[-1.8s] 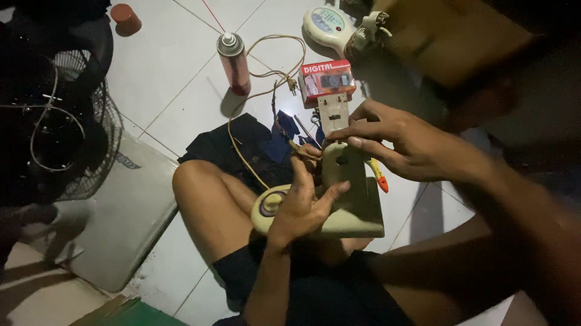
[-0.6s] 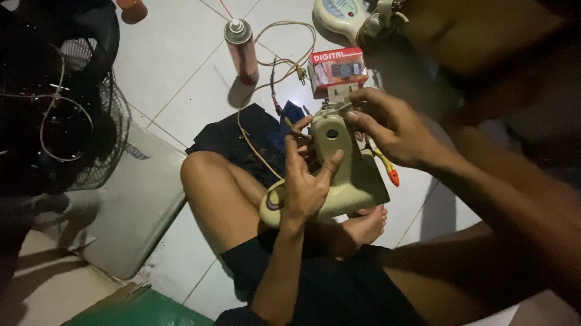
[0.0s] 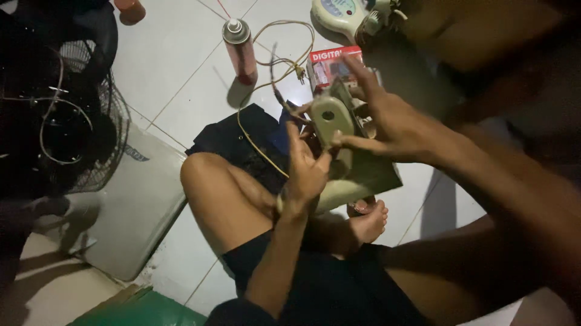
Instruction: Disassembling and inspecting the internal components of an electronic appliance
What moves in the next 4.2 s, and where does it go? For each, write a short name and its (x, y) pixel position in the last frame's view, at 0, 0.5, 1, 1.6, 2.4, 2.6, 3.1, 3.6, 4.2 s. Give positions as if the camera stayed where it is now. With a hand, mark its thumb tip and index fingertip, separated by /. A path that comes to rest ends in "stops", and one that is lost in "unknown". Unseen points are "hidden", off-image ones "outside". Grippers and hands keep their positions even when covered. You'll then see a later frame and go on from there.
cream plastic fan base with dial: (345, 168) (355, 177) (351, 180) (348, 183) (355, 187) (356, 187) (359, 186) (376, 182) (373, 187)
left hand: (336, 141)/(304, 108) (335, 139)/(311, 89) (341, 137)/(322, 71) (327, 137)/(311, 82) (361, 164)/(320, 84) (369, 165)/(317, 74) (364, 154)/(328, 116) (290, 149)/(275, 132) (346, 186)/(310, 88)
right hand: (346, 140)/(347, 61) (365, 147)/(347, 113) (366, 147)/(345, 112) (350, 153)/(332, 106) (373, 127)/(353, 91) (381, 126)/(354, 92) (365, 166)/(348, 101) (382, 146)/(371, 73) (381, 156)/(363, 86)

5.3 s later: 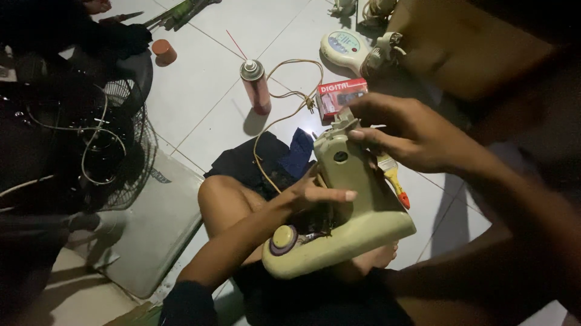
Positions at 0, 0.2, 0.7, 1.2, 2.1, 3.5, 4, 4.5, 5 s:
cream plastic fan base with dial: (350, 213) (346, 214) (345, 226) (339, 233) (345, 237) (333, 221) (336, 219) (334, 217) (334, 201)
left hand: (348, 199)/(362, 169) (343, 199)/(353, 169) (340, 201)/(349, 190) (346, 210)/(347, 194) (312, 167)/(335, 159) (284, 151)/(323, 152) (268, 162)/(297, 162) (266, 163)/(294, 162) (256, 179)/(283, 173)
right hand: (358, 139)/(343, 121) (354, 139)/(342, 132) (351, 142)/(331, 141) (347, 152)/(333, 158) (349, 160)/(328, 159) (334, 198)/(324, 140) (335, 195)/(321, 125) (330, 193)/(316, 125) (325, 172)/(319, 125)

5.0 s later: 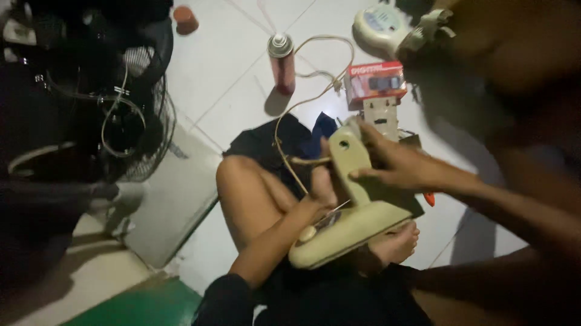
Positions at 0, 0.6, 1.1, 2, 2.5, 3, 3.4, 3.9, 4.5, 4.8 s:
cream plastic fan base with dial: (360, 204) (340, 209) (334, 193) (378, 211) (384, 208) (380, 212) (378, 211) (377, 214) (379, 212) (367, 204)
long metal bolt: hidden hidden hidden (406, 167) (400, 165) (371, 152) (386, 153) hidden hidden hidden
left hand: (276, 168)/(304, 165) (242, 178)/(274, 172) (283, 133)/(318, 128) (339, 133)/(392, 133) (352, 128)/(401, 126) (351, 138)/(404, 141) (349, 136)/(370, 135) (354, 144)/(378, 131) (358, 154)/(367, 121) (388, 155)/(392, 98)
right hand: (358, 176)/(356, 122) (288, 143)/(289, 141) (304, 114)/(305, 114) (411, 179)/(416, 168) (402, 182)/(407, 171) (418, 247)/(422, 226) (399, 167)/(383, 159) (398, 165)/(391, 156) (371, 184)/(409, 138) (380, 193)/(425, 134)

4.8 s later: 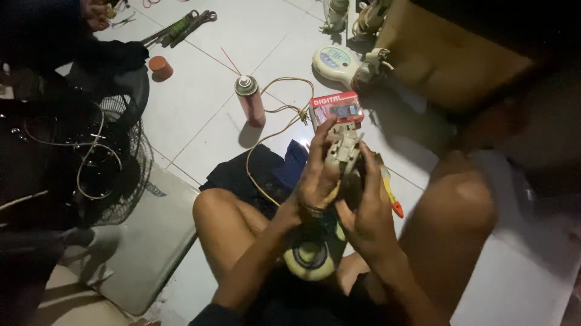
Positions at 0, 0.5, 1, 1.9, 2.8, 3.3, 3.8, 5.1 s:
cream plastic fan base with dial: (325, 213) (310, 210) (312, 222) (255, 172) (293, 197) (294, 202) (296, 200) (301, 201)
large black-handled screwdriver: hidden hidden hidden (340, 181) (363, 159) (321, 195) (307, 184) (314, 193)
left hand: (334, 166)/(333, 118) (362, 178)/(337, 124) (332, 179)/(337, 153) (223, 146)/(233, 145) (279, 172)/(273, 170) (286, 175)/(276, 173) (286, 176)/(278, 177) (288, 176)/(280, 179)
right hand: (337, 201)/(361, 145) (338, 193)/(348, 172) (344, 197)/(339, 180) (335, 188)/(338, 181) (362, 160)/(376, 154) (323, 198)/(335, 184) (306, 188)/(323, 180) (309, 196)/(327, 190)

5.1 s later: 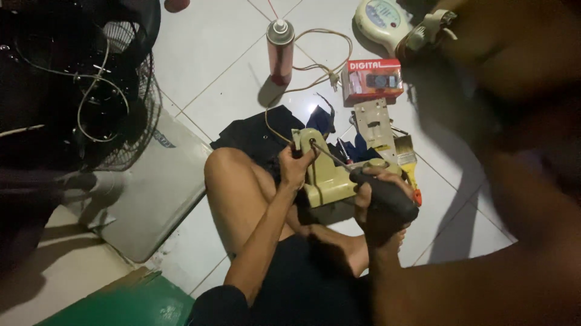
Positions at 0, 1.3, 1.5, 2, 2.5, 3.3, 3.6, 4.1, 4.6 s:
cream plastic fan base with dial: (330, 177) (337, 176) (338, 177) (337, 176) (336, 175) (327, 183) (323, 185) (322, 196) (336, 178)
large black-handled screwdriver: (365, 179) (372, 196) (365, 189) (362, 189) (368, 188) (446, 149) (390, 147) (362, 164) (357, 157)
left hand: (321, 148)/(310, 149) (323, 151)/(312, 147) (323, 150)/(313, 148) (323, 151)/(312, 147) (322, 148)/(311, 148) (308, 147)/(309, 140) (315, 149)/(306, 142) (319, 160)/(312, 152) (317, 143)/(301, 155)
right hand: (359, 182)/(380, 178) (362, 208)/(387, 201) (357, 190)/(379, 195) (357, 196)/(381, 192) (356, 195)/(376, 190) (464, 157)/(474, 150) (400, 144)/(406, 146) (366, 177)/(377, 168) (259, 123)/(258, 123)

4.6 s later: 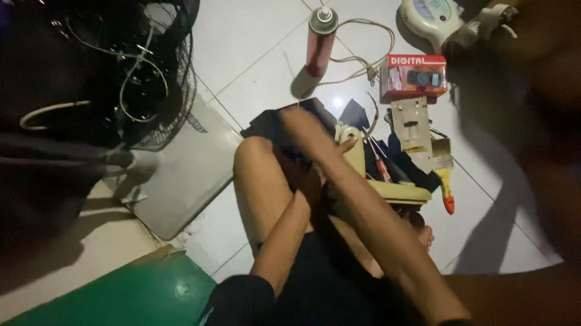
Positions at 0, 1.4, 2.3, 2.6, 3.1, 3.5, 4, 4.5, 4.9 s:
cream plastic fan base with dial: (365, 181) (351, 182) (361, 187) stops
left hand: (348, 144)/(329, 156) (353, 153)/(344, 144) (360, 157)/(353, 144) (361, 156)/(355, 144) (356, 156)/(349, 145) (358, 160)/(351, 145) stops
right hand: (291, 122)/(290, 121) (373, 147)/(377, 134) (363, 155)/(363, 151) (363, 156)/(364, 150) (365, 159)/(363, 149) (363, 155)/(365, 151) (364, 158)/(366, 154) (366, 157)/(371, 154) (373, 158)/(374, 152)

